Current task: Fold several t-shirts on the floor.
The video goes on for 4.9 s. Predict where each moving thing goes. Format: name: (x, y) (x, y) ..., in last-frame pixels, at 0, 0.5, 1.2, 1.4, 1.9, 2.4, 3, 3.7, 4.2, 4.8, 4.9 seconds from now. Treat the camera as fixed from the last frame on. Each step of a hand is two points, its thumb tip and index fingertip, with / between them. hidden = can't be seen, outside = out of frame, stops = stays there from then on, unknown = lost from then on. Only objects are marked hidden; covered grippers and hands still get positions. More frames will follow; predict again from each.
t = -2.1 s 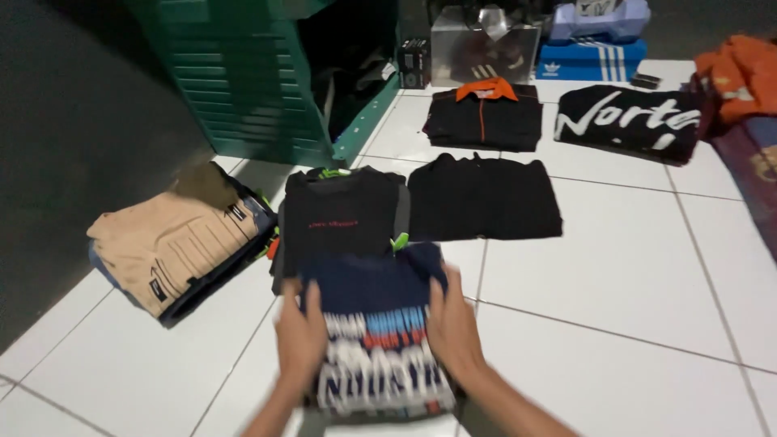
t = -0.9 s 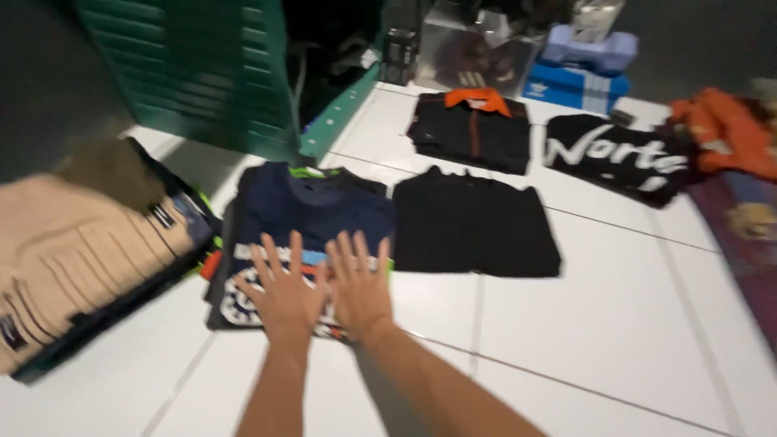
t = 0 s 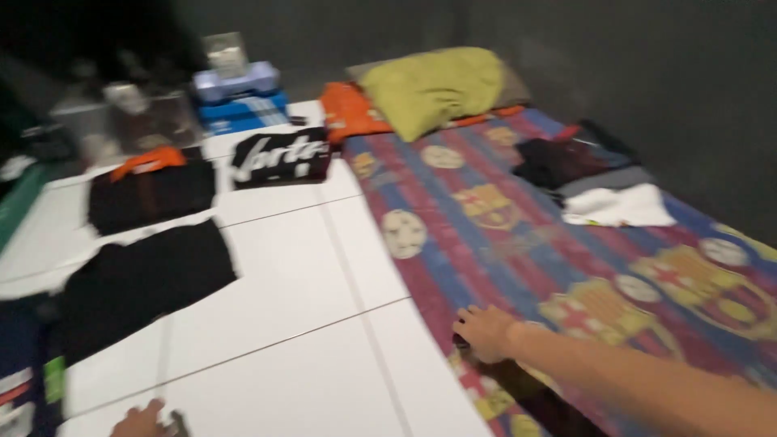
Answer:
white t-shirt with colorful print: (617, 208) (617, 208) (617, 208) (617, 208) (635, 218) (573, 246) (332, 295) outside outside (230, 397) (233, 386)
left hand: (176, 424)/(164, 395) (562, 307)/(539, 265) (556, 299)/(533, 238) (558, 299)/(529, 246) (558, 309)/(535, 251) (559, 276)/(546, 266) (313, 253)/(327, 250) (91, 432)/(107, 429) (243, 407)/(194, 383) (155, 363)/(177, 364) (152, 365)/(177, 369)
right hand: (478, 351)/(461, 331) (582, 262)/(584, 252) (587, 230)/(586, 222) (574, 233)/(570, 212) (610, 246)/(604, 239) (529, 249)/(520, 244) (392, 305)/(386, 286) outside/(231, 423) (217, 359)/(222, 390) (250, 385)/(250, 322) (258, 361)/(269, 299)

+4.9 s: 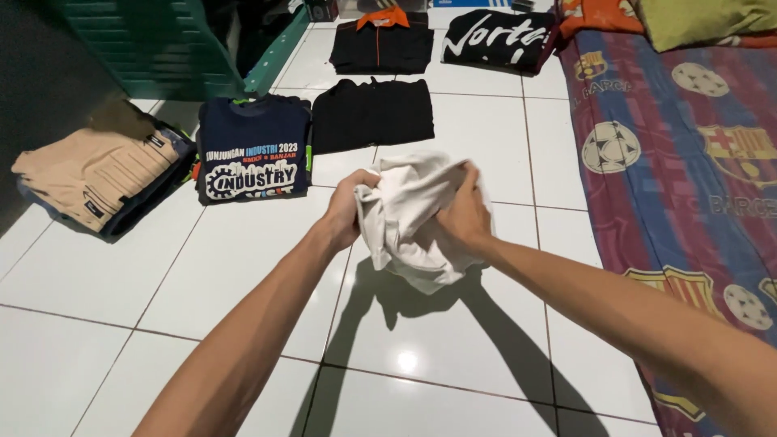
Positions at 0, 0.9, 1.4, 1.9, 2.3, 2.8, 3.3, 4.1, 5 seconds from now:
white t-shirt with colorful print: (415, 222) (382, 249) (373, 237) (375, 239) (374, 244) (385, 253) (369, 237) (370, 257) (373, 248)
left hand: (376, 177)/(390, 188) (381, 278)/(376, 257) (353, 253)/(328, 212) (350, 298)/(361, 240) (397, 319)/(391, 263) (424, 226)/(406, 210) (348, 166)/(338, 174) (385, 236)/(380, 236) (414, 220)/(397, 176)
right hand: (440, 210)/(464, 162) (444, 255)/(451, 251) (452, 187)/(459, 189) (470, 219)/(473, 225) (439, 266)/(443, 277) (425, 198)/(420, 211) (481, 252)/(480, 242) (400, 235)/(404, 222) (381, 187)/(378, 187)

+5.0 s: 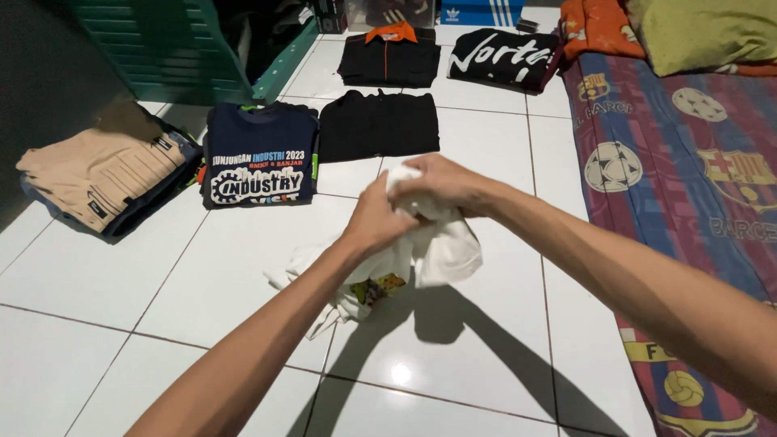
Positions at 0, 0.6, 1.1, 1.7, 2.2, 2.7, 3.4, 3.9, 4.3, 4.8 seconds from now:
white t-shirt with colorful print: (391, 252) (374, 204) (403, 193) (394, 183) (376, 250) (399, 208) (413, 247) (429, 295) (438, 307) (437, 302)
left hand: (430, 227)/(413, 184) (394, 117)/(404, 96) (322, 98)/(336, 91) (331, 101)/(331, 95) (272, 176)/(282, 170) (265, 133)/(272, 137) (304, 308)/(312, 295) (313, 406)/(329, 380) (343, 415)/(317, 402) (358, 216)/(349, 212)
right hand: (399, 193)/(395, 193) (399, 239)/(392, 183) (441, 160)/(431, 156) (452, 145)/(451, 163) (504, 319)/(504, 299) (503, 168)/(515, 152) (524, 275)/(508, 272) (578, 337)/(573, 309) (591, 322)/(595, 313) (477, 214)/(486, 209)

